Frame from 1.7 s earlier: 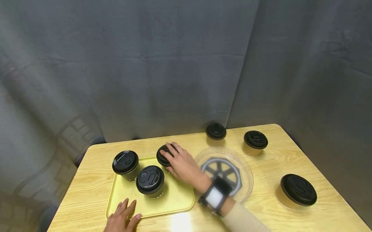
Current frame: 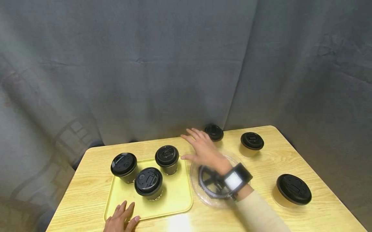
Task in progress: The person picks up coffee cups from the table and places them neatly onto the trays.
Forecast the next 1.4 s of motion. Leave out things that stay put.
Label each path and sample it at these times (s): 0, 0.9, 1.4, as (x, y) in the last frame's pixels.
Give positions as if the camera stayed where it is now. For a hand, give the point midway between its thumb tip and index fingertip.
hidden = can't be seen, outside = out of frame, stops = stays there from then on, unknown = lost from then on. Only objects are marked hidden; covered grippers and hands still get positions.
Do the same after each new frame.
right hand: (182, 147) (200, 135) (206, 132)

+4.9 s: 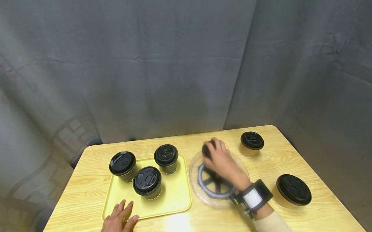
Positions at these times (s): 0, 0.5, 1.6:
right hand: (206, 151) (205, 151) (233, 121)

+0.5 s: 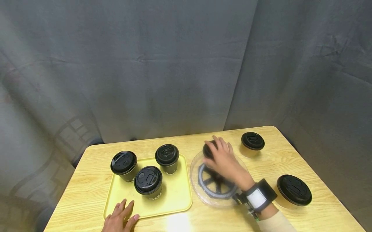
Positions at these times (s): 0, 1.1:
right hand: (206, 151) (233, 121)

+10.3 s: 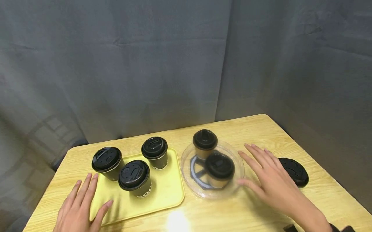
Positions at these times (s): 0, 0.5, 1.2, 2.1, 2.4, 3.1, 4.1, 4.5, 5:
left hand: (106, 188) (135, 178) (189, 182) (199, 197) (196, 198) (203, 199) (185, 179) (186, 170) (185, 163)
right hand: (241, 167) (259, 162) (275, 158) (276, 170) stops

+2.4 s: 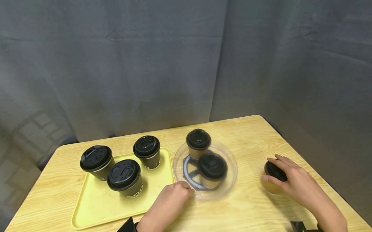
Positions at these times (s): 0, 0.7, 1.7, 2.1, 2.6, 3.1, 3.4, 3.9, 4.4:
brown paper coffee cup with black lid: (275, 177) (275, 177) (275, 177) (275, 177) (275, 177) (275, 177) (275, 177) (282, 179) (282, 178)
left hand: (188, 199) (195, 199) (177, 180) (179, 170) (178, 163) (180, 157) (180, 157) (180, 158) (179, 162)
right hand: (269, 171) (269, 171) (269, 172) (269, 172) (269, 172) (269, 172) (269, 171) (276, 175) (279, 174)

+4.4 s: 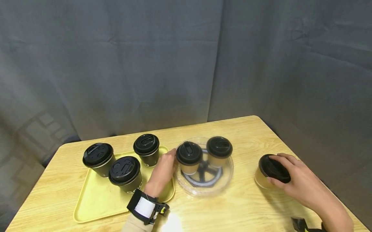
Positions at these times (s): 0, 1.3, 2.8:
brown paper coffee cup with black lid: (272, 172) (216, 171) (210, 171)
right hand: (273, 171) (214, 173) (208, 174)

